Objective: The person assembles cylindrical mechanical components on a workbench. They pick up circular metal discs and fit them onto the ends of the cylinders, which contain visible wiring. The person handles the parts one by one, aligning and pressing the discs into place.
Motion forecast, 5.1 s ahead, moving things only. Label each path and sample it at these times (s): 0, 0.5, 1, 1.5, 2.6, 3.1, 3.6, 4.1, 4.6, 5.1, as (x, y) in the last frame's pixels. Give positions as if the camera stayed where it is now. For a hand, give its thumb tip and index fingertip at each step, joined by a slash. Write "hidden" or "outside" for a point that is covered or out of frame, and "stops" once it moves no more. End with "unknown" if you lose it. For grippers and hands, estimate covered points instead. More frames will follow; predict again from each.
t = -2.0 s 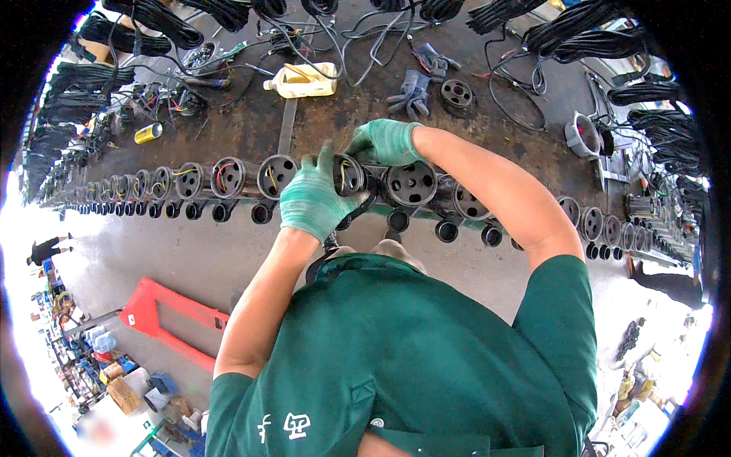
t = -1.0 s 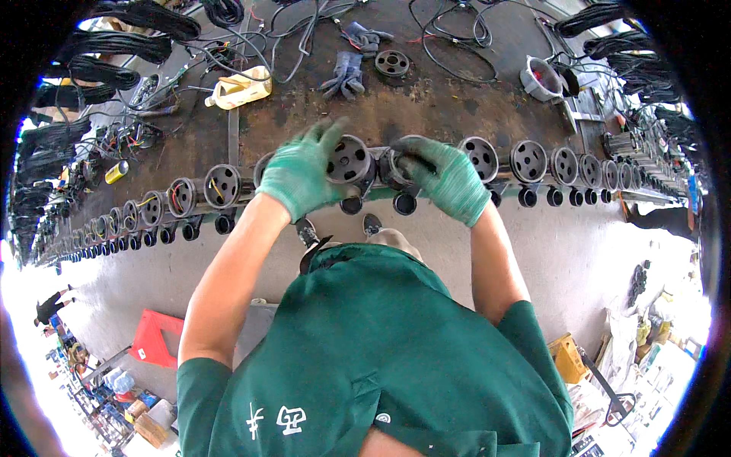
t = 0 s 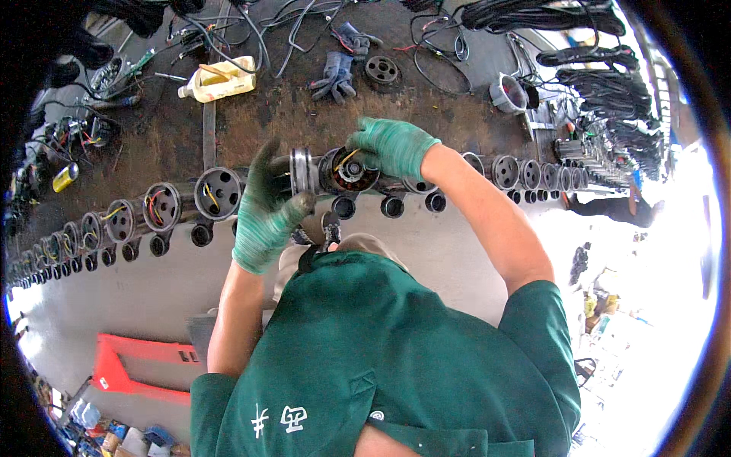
perforated metal disc: (302, 174) (357, 167) (380, 178) (389, 182) (368, 167) (363, 173) (369, 168) (361, 158) stops
left hand: (311, 203)/(277, 141) (357, 203)/(355, 121) (341, 159)/(341, 130) (356, 176)/(362, 154) (339, 169)/(348, 155) (333, 161)/(349, 148) (330, 152)/(346, 142) (332, 150)/(346, 143) (313, 160)/(321, 147) (328, 164)/(331, 152)
right hand: (367, 156)/(356, 147) (379, 207)/(363, 181) (390, 215)/(387, 196) (384, 217)/(388, 204) (360, 203)/(362, 190) (356, 209)/(359, 195) (354, 203)/(359, 188) (347, 193)/(350, 178) stops

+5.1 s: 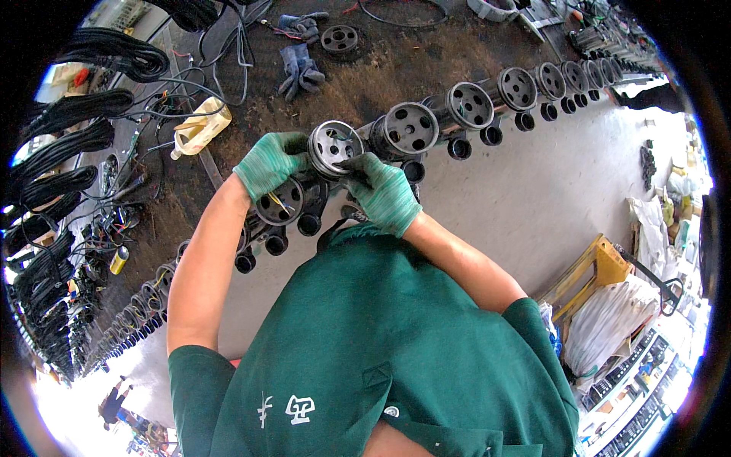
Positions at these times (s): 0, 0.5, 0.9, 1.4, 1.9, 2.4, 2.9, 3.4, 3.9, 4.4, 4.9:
perforated metal disc: (336, 149) (336, 148) (338, 147) (338, 149) (342, 155) (350, 153) (361, 146) stops
perforated metal disc: (410, 128) (410, 128) (410, 128) (410, 128) (410, 128) (410, 128) (408, 129) (349, 122) (368, 128) (381, 109) (364, 114)
left hand: (317, 163)/(319, 147) (321, 164)/(324, 149) (305, 171)/(310, 158) (306, 172)/(307, 157) (334, 189)/(347, 121) (346, 186)/(360, 139) (410, 160)/(411, 100) (359, 136)/(296, 107) (395, 155)/(325, 96) (368, 101)/(355, 83) (346, 100)/(340, 91)
right hand: (348, 181)/(347, 165) (347, 183)/(347, 168) (345, 184)/(345, 170) (347, 183)/(343, 171) (354, 188)/(349, 172) (416, 187)/(407, 167) (455, 150)/(445, 133) (426, 120)/(407, 109) (426, 124)/(416, 114) (425, 121)/(415, 119) (416, 112)/(392, 106)

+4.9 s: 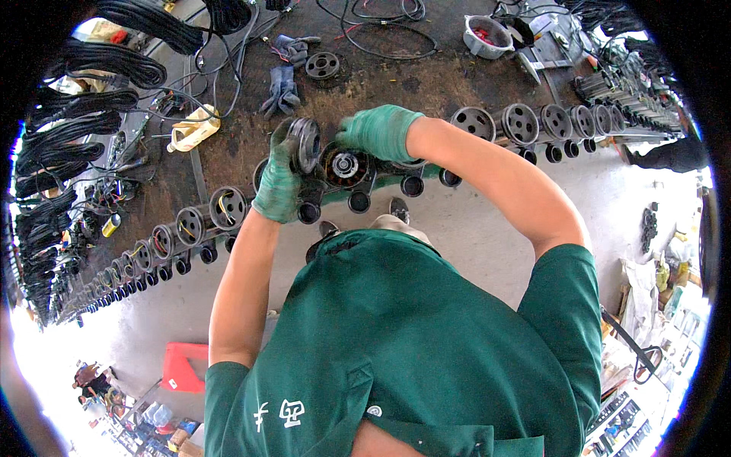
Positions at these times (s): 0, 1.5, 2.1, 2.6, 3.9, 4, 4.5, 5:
perforated metal disc: (304, 145) (337, 153) (342, 154) (344, 156) (345, 161) (345, 160) (354, 166) (333, 164)
left hand: (288, 132)/(296, 121) (361, 172)/(315, 132) (336, 195)/(327, 181) (333, 179)/(331, 168) (330, 167)/(318, 154) (335, 167)/(320, 144) (354, 195)/(359, 145) (411, 177)/(422, 119)
right hand: (364, 146)/(343, 138) (378, 172)/(362, 153) (386, 153)/(367, 145) (386, 148)/(368, 148) (378, 167)/(368, 158) (381, 170)/(369, 159) (442, 133)/(435, 117) (450, 178)/(441, 164)

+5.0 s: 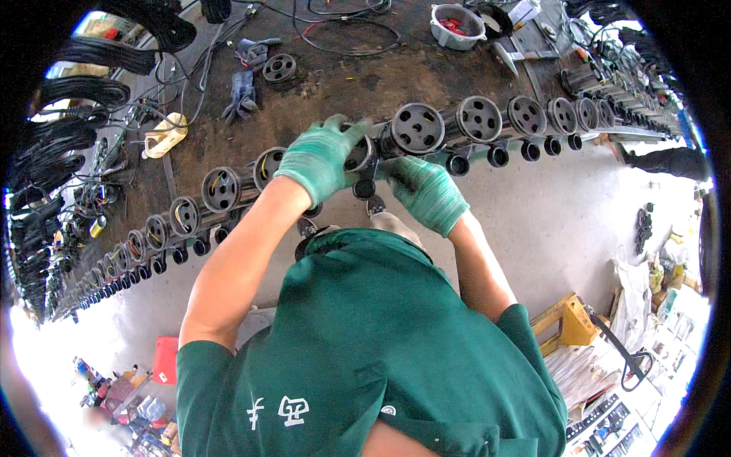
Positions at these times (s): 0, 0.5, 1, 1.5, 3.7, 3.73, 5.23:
perforated metal disc: (353, 151) (296, 125) (292, 121) (338, 132) (342, 143) stops
left hand: (353, 181)/(366, 120) (282, 123)/(275, 98) (283, 101)/(304, 91) (333, 133)/(336, 94) (362, 175)/(357, 114) (362, 176)/(358, 115) (369, 170)/(351, 113)
right hand: (395, 182)/(385, 167) (347, 174)/(352, 162) (329, 176)/(339, 163) (330, 169)/(329, 153) (385, 154)/(384, 143) (385, 153)/(384, 143) (386, 152)/(390, 129)

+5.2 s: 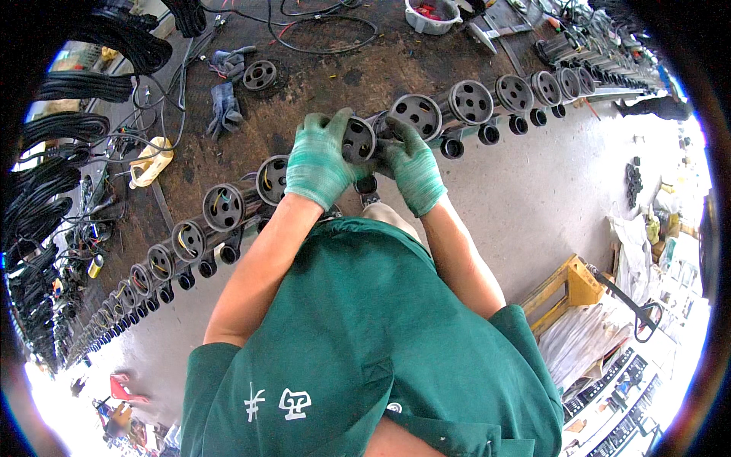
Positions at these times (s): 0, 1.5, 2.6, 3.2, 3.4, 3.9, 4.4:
left hand: (370, 165)/(345, 111) (353, 144)/(360, 131) (349, 149)/(346, 125) (353, 149)/(348, 127) (356, 144)/(351, 125) (342, 113)/(335, 93) (399, 156)/(405, 96)
right hand: (384, 146)/(384, 122) (365, 169)/(375, 138) (342, 179)/(351, 115) (342, 181)/(352, 117) (345, 179)/(354, 118) (353, 174)/(362, 117) (428, 174)/(429, 156)

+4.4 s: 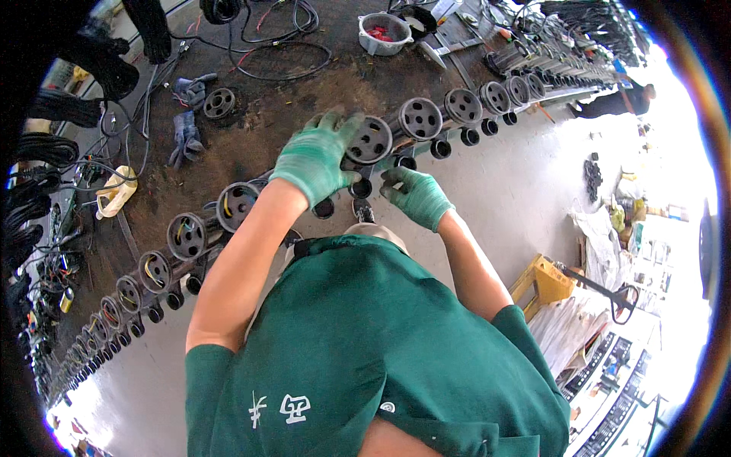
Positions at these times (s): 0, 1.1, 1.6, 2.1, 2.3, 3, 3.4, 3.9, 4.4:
perforated metal disc: (368, 139) (337, 128) (365, 144) (358, 148) (360, 149) (362, 152) (362, 150) (359, 151) (353, 152)
left hand: (350, 176)/(354, 118) (353, 141)/(325, 101) (366, 172)/(366, 114) (358, 176)/(359, 119) (360, 177)/(365, 120) (358, 176)/(370, 123) (358, 174)/(373, 123) (361, 176)/(364, 115) (351, 177)/(357, 121)
right hand: (381, 192)/(381, 174) (358, 166)/(357, 159) (364, 170)/(364, 161) (367, 169)/(365, 158) (367, 173)/(363, 162) (372, 176)/(370, 158) (378, 171)/(378, 155) (397, 132)/(385, 118) (375, 130)/(354, 128)

